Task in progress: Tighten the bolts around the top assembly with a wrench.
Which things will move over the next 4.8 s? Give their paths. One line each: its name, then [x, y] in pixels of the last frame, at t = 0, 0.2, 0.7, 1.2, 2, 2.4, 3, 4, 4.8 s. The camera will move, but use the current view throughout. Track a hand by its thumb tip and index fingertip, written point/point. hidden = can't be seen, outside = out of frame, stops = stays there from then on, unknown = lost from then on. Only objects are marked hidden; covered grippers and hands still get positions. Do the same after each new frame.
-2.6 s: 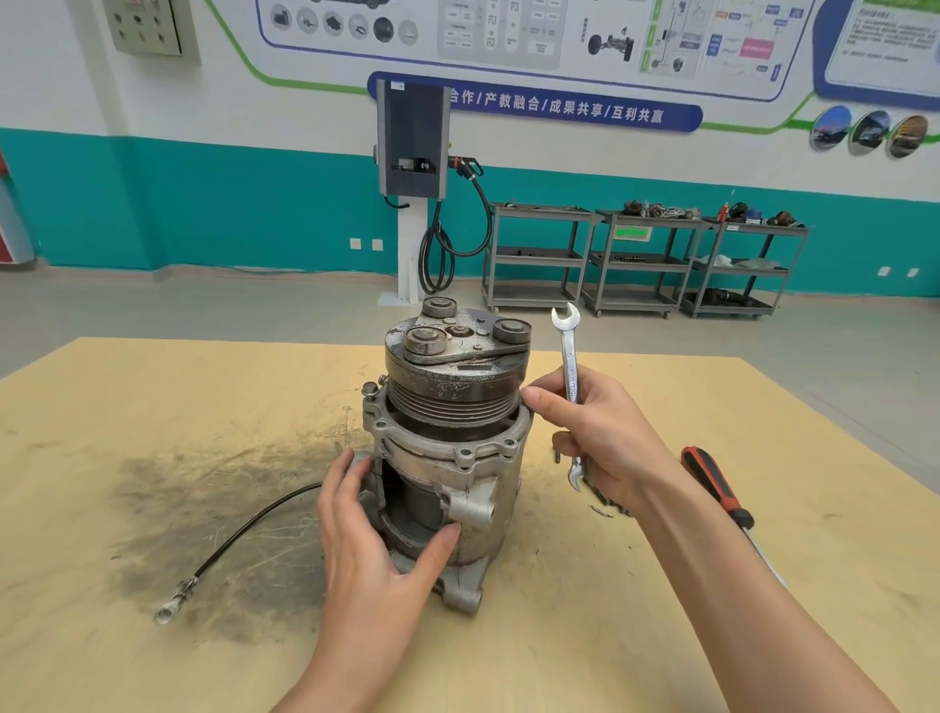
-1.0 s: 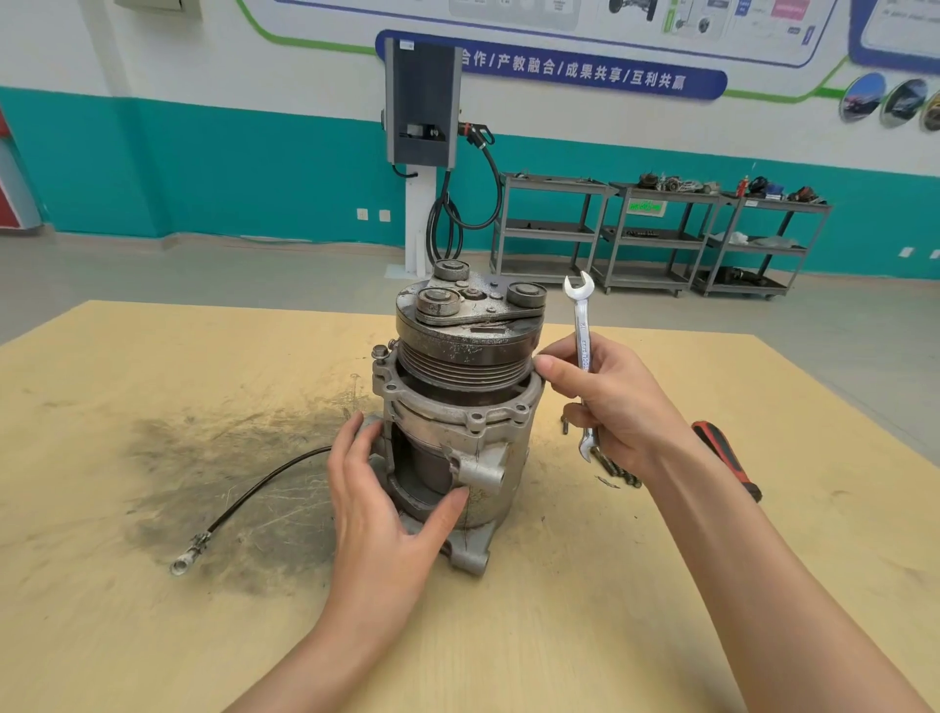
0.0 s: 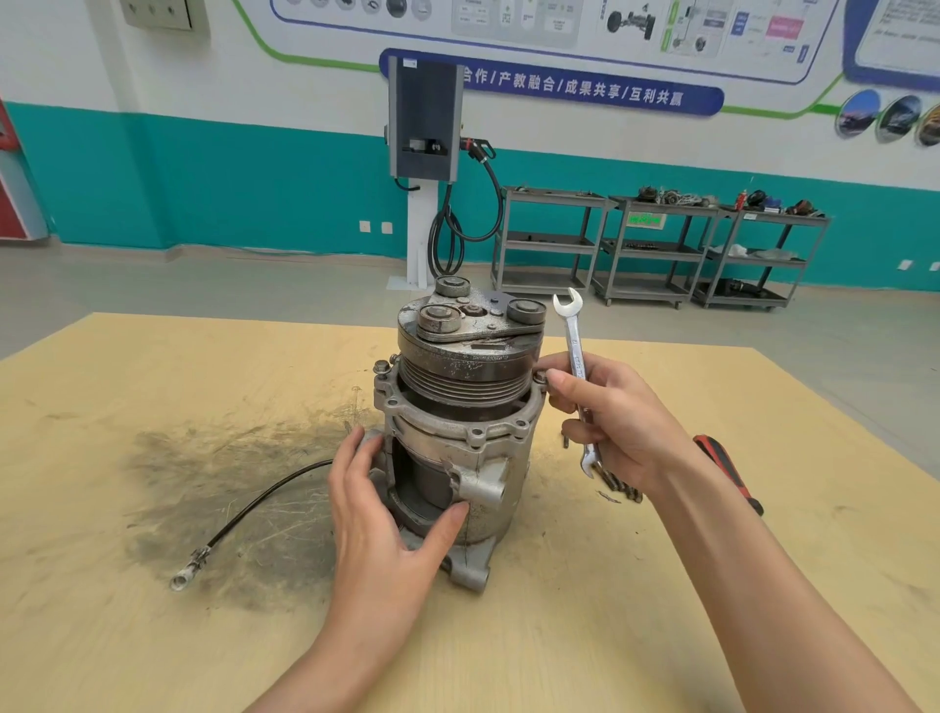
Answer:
silver open-end wrench: [580, 379] [580, 381] [580, 384] [580, 386] [607, 370] [659, 312] [593, 343] [665, 358] [657, 301]
right hand: [542, 377]/[535, 374] [535, 378]/[545, 381] [535, 380]/[543, 381] [532, 380]/[538, 382] [604, 364]/[604, 321] [637, 300]/[609, 311] [600, 312]/[574, 344] [680, 310]/[616, 376] [615, 304]/[610, 270]

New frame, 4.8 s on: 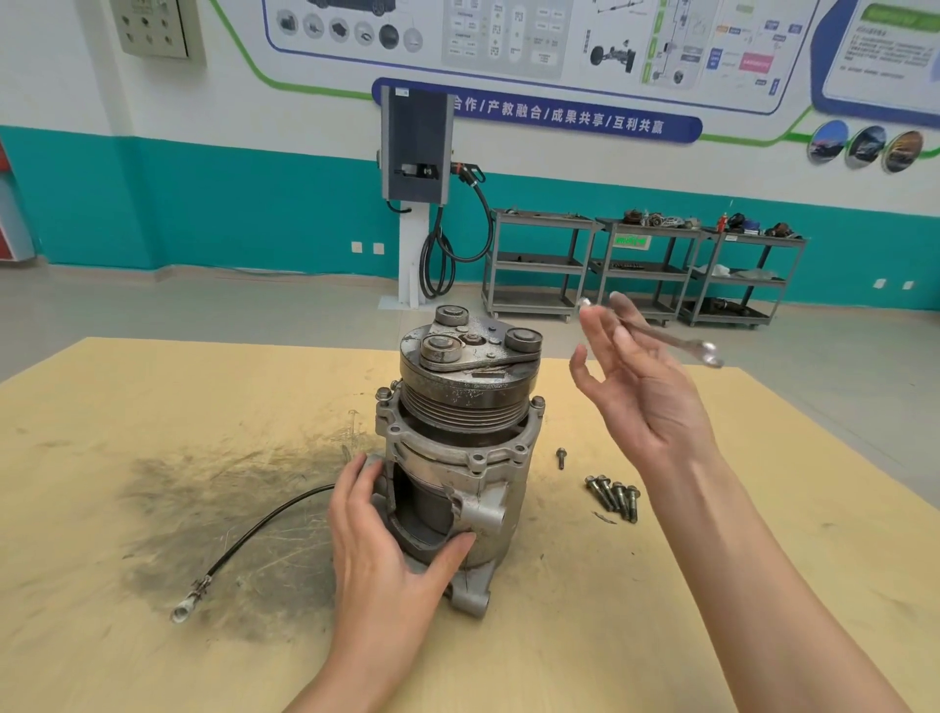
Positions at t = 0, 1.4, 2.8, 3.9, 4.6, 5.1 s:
silver open-end wrench: [646, 329] [638, 421] [579, 367] [637, 421] [685, 367] [525, 333]
left hand: [475, 537]/[379, 447] [475, 542]/[383, 451] [473, 543]/[377, 454] [474, 541]/[378, 455] [477, 542]/[379, 455] [477, 544]/[376, 469]
right hand: [606, 332]/[602, 300] [605, 388]/[589, 410] [573, 351]/[557, 369] [612, 397]/[589, 407] [648, 334]/[623, 344] [487, 303]/[505, 308]

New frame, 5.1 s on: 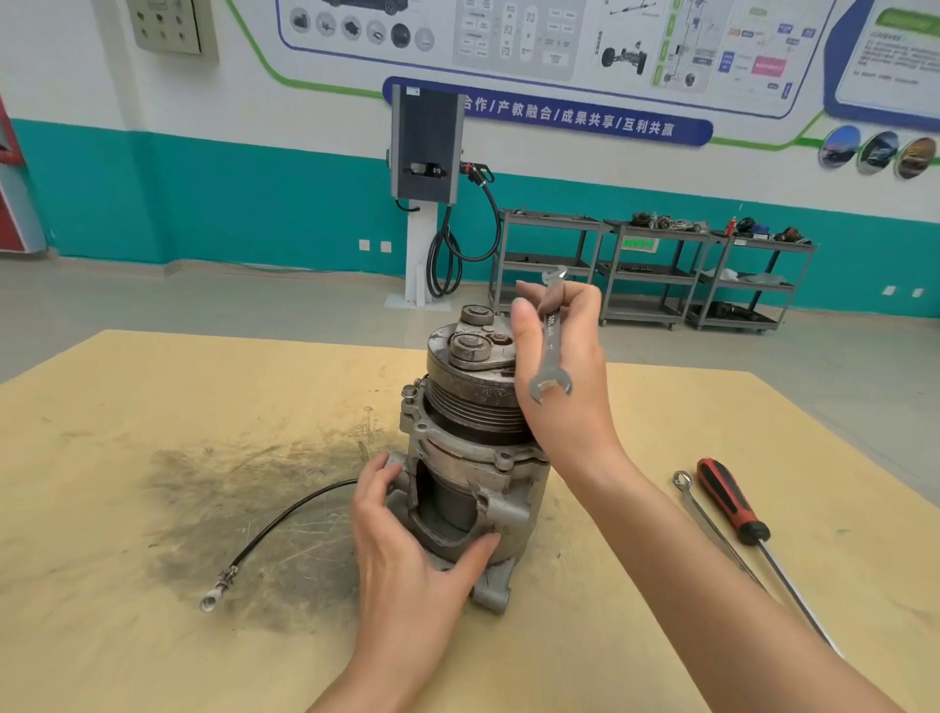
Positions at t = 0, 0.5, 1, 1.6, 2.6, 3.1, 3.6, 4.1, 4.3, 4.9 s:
silver open-end wrench: [552, 334] [569, 322] [649, 392] [596, 435] [627, 402] [631, 416] [636, 416] [627, 408] [619, 408] [618, 412]
small hex bolt: [580, 458] [580, 458] [580, 458] [576, 461] [577, 391] [575, 413] [580, 415] [574, 411] [571, 415] [567, 417]
left hand: [497, 542]/[402, 465] [518, 584]/[423, 486] [498, 562]/[388, 473] [497, 557]/[386, 463] [510, 557]/[390, 461] [507, 556]/[395, 469] [501, 557]/[397, 465] [513, 548]/[397, 464] [505, 559]/[398, 463] [514, 566]/[410, 464]
right hand: [515, 303]/[533, 308] [533, 298]/[529, 304] [624, 341]/[617, 398] [564, 443]/[590, 453] [578, 374]/[580, 388] [579, 404]/[578, 413] [580, 395]/[583, 416] [569, 394]/[575, 404] [558, 402]/[569, 413] [557, 401]/[576, 418]

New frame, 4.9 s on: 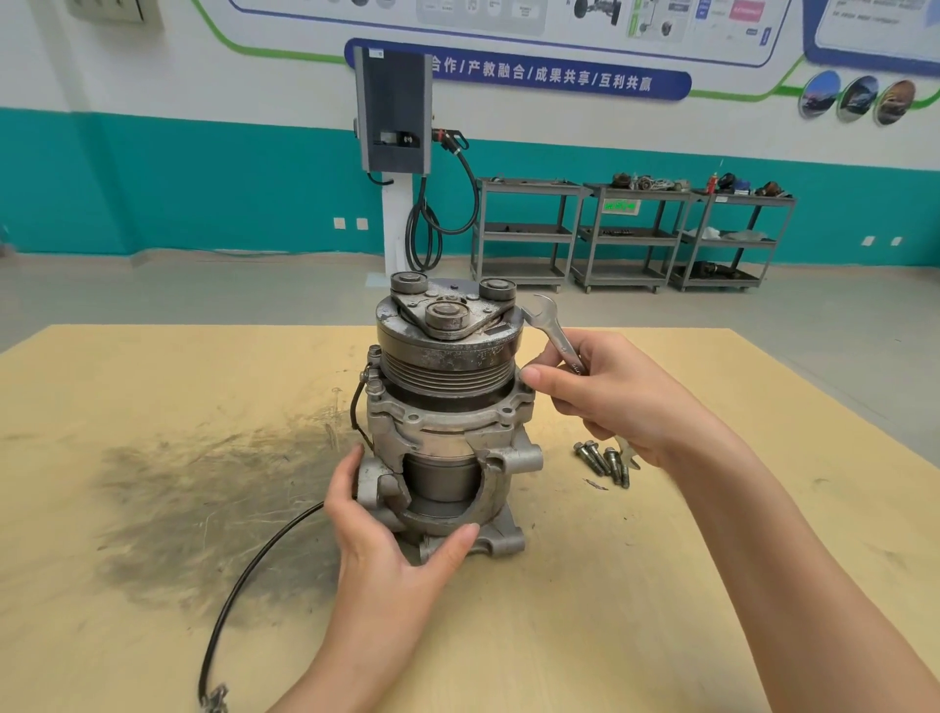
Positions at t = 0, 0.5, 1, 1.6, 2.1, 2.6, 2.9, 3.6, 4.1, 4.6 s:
silver open-end wrench: [582, 375] [582, 370] [578, 374] [610, 357] [565, 369] [540, 365] [556, 372] [556, 368] [562, 374] [566, 375]
small hex bolt: [526, 384] [526, 387] [524, 389] [519, 398] [508, 400] hidden hidden hidden hidden [505, 406]
left hand: [477, 541]/[364, 444] [476, 535]/[351, 460] [484, 527]/[351, 430] [455, 520]/[322, 409] [487, 544]/[347, 420] [477, 532]/[349, 421] [475, 532]/[348, 418] [483, 531]/[347, 420] [471, 533]/[345, 430] [471, 536]/[347, 426]
right hand: [518, 367]/[539, 384] [516, 369]/[543, 387] [513, 371]/[545, 386] [554, 349]/[538, 373] [496, 391]/[515, 394] [479, 390]/[525, 392] [502, 392]/[529, 400] stops

